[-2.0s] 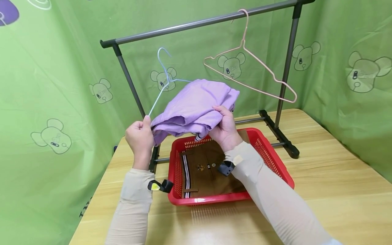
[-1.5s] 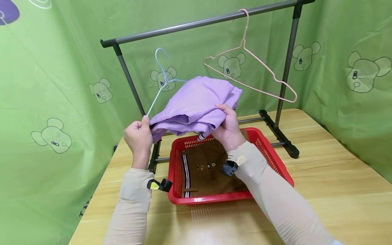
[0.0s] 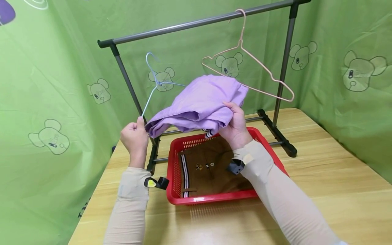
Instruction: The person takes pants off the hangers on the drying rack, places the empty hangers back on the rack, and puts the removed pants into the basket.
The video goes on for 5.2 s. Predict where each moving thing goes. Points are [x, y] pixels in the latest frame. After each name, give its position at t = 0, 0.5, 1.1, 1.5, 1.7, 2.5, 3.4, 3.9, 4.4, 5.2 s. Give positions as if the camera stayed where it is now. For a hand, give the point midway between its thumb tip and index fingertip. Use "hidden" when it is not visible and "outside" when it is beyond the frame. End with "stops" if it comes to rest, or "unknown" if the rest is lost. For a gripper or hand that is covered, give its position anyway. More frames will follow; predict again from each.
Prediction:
purple shorts: [201, 105] [205, 111] [203, 116] [200, 120] [200, 121] [196, 128] [194, 134] [193, 138] [196, 141] [203, 148]
right hand: [230, 101] [231, 103] [228, 107] [225, 110] [224, 111] [219, 117] [217, 123] [216, 126] [219, 129] [227, 134]

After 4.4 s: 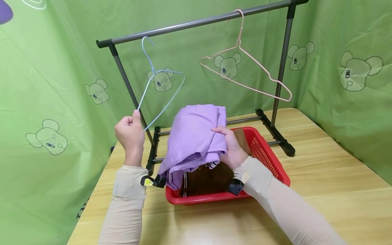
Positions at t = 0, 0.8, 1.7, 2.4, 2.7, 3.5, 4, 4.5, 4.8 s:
purple shorts: [195, 140] [202, 147] [209, 149] [214, 152] [217, 152] [219, 154] [220, 154] stops
light blue hanger: [157, 87] [159, 89] [160, 86] [159, 78] [159, 74] [162, 72] [163, 77] [157, 78] [161, 78]
left hand: [149, 117] [151, 118] [152, 116] [152, 110] [153, 106] [156, 99] [158, 101] stops
right hand: [218, 128] [226, 134] [235, 139] [244, 142] [247, 144] [251, 148] [252, 148] [253, 145] [254, 142]

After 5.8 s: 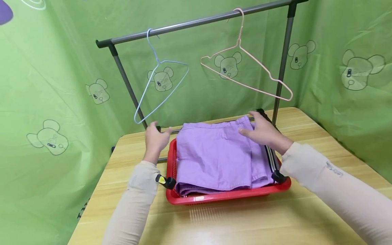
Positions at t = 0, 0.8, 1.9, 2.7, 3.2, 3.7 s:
left hand: [175, 124] [211, 158] [210, 162] [215, 170] [217, 173] unknown
right hand: [253, 120] [236, 150] [236, 158] [249, 162] [255, 166] unknown

